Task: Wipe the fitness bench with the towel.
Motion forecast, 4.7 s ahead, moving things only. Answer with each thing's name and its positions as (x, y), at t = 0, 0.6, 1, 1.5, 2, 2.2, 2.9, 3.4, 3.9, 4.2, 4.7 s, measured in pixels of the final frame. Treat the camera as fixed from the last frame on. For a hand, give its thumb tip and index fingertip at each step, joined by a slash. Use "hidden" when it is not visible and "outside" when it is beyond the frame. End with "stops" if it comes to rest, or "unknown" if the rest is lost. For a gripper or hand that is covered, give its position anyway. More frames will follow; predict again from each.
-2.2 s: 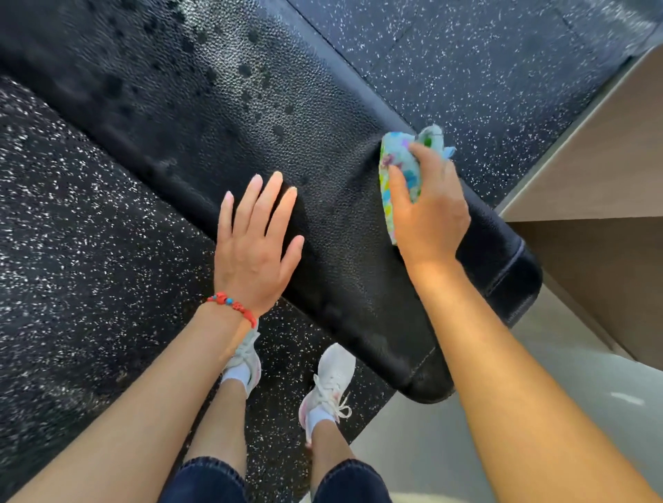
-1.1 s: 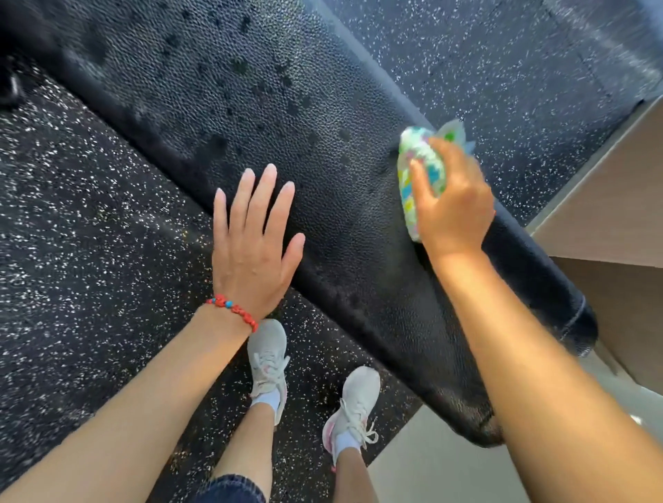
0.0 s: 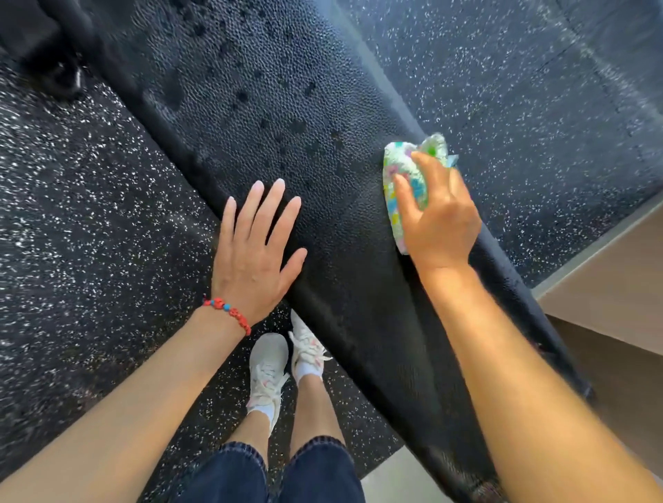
colorful patterned towel: (412, 187) (390, 160) (302, 176) (261, 152) (204, 118) (294, 32) outside outside outside outside outside
left hand: (299, 239)/(292, 194) (223, 146)/(204, 100) (220, 146)/(204, 102) (167, 79)/(148, 31) (160, 72)/(147, 28) (130, 43)/outside (108, 11)/outside outside outside outside outside
right hand: (400, 176)/(412, 159) (379, 147)/(392, 129) (296, 165)/(312, 147) (254, 144)/(269, 130) (192, 116)/(205, 102) (276, 10)/(300, 5) outside outside outside outside outside

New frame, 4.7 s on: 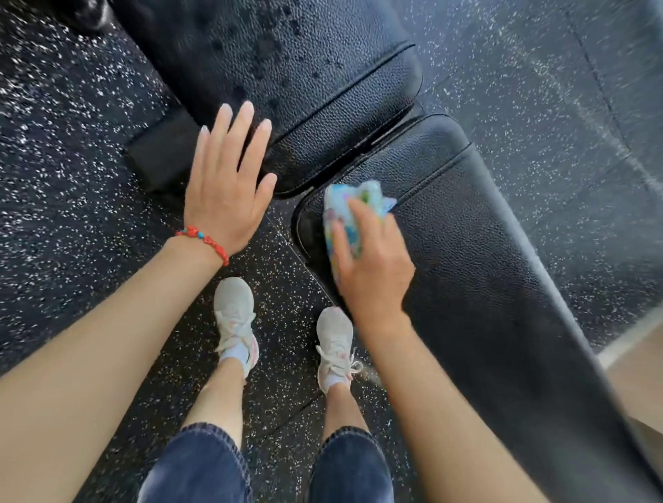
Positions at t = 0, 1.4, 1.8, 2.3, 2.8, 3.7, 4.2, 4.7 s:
colorful patterned towel: (350, 221) (324, 53) (332, 30) (251, 28) (256, 8) outside outside (303, 111)
left hand: (268, 166)/(259, 118) (220, 92)/(202, 38) (221, 83)/(200, 32) (219, 80)/(172, 26) (222, 92)/(172, 35) (185, 81)/(160, 31) (211, 62)/(184, 10) (210, 88)/(187, 34)
right hand: (335, 219)/(349, 203) (304, 38)/(321, 28) (312, 10)/outside (234, 29)/(248, 18) (233, 3)/outside outside outside (283, 100)/(299, 82)

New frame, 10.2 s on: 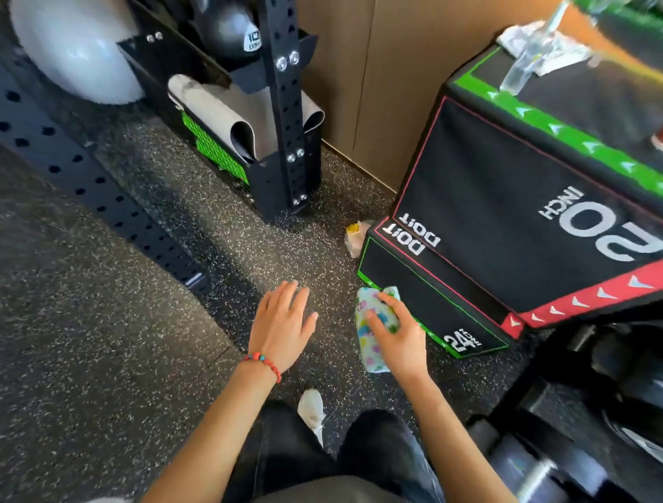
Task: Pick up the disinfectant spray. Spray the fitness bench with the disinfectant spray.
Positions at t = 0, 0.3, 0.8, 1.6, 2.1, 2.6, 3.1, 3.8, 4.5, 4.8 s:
colorful patterned towel: (376, 326) (416, 297) (483, 232) (542, 110) (556, 108) (578, 137) (619, 240) outside outside outside
clear spray bottle: (530, 57) (530, 57) (530, 57) (530, 57) (527, 54) (557, 74) (596, 175) (650, 478) outside outside
left hand: (312, 311)/(300, 299) (347, 264)/(336, 255) (430, 196)/(417, 189) (508, 59)/(501, 54) (546, 49)/(535, 46) (582, 57)/(575, 66) (645, 154)/(618, 183) outside outside outside
right hand: (369, 311)/(374, 294) (411, 281)/(419, 270) (484, 218)/(491, 210) (546, 98)/(561, 87) (560, 99)/(576, 87) (586, 129)/(605, 121) (633, 234)/(660, 236) outside outside outside

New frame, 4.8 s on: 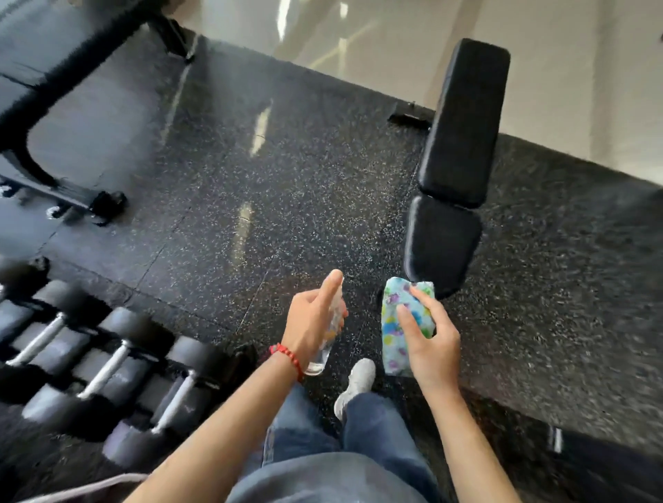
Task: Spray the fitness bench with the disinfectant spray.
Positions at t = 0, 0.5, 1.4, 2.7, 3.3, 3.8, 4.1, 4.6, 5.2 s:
colorful patterned towel: (405, 323) (527, 290) (512, 230) (512, 230) (491, 129) (495, 87) (516, 66) (528, 22) outside
clear spray bottle: (325, 330) (434, 279) (424, 177) (415, 183) (420, 94) (421, 57) (436, 34) outside outside
left hand: (341, 272)/(345, 307) (471, 231)/(453, 272) (466, 162)/(438, 176) (457, 164)/(427, 184) (450, 74)/(435, 92) (446, 42)/(437, 48) (459, 15)/(453, 25) outside outside
right hand: (399, 307)/(406, 289) (526, 273)/(536, 261) (524, 222)/(536, 221) (521, 220)/(534, 218) (500, 121)/(510, 121) (502, 81)/(512, 80) (522, 61)/(531, 58) (533, 16)/(541, 15) outside

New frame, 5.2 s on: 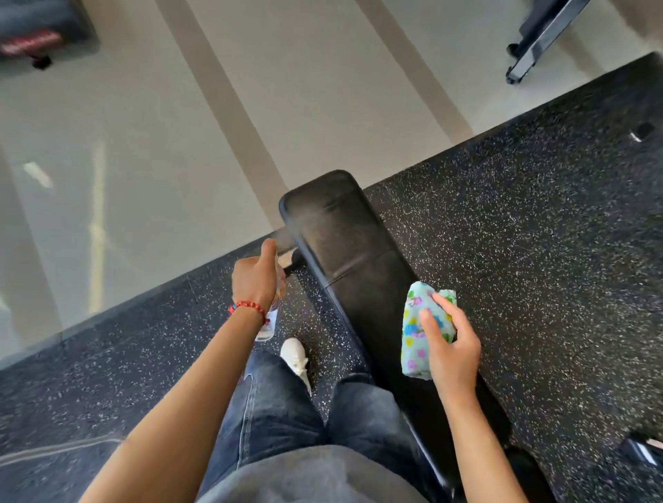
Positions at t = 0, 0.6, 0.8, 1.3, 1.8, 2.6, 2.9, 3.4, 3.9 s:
colorful patterned towel: (425, 328) (345, 234) (297, 224) (71, 306) outside outside outside outside outside
clear spray bottle: (272, 298) (220, 298) (192, 320) (28, 459) outside outside outside outside outside
left hand: (269, 242)/(285, 284) (191, 239)/(226, 274) (149, 269)/(194, 295) outside/(21, 428) outside outside outside outside outside
right hand: (423, 308)/(431, 291) (336, 221)/(336, 205) (283, 213)/(279, 197) (49, 306)/(29, 295) outside outside outside outside outside

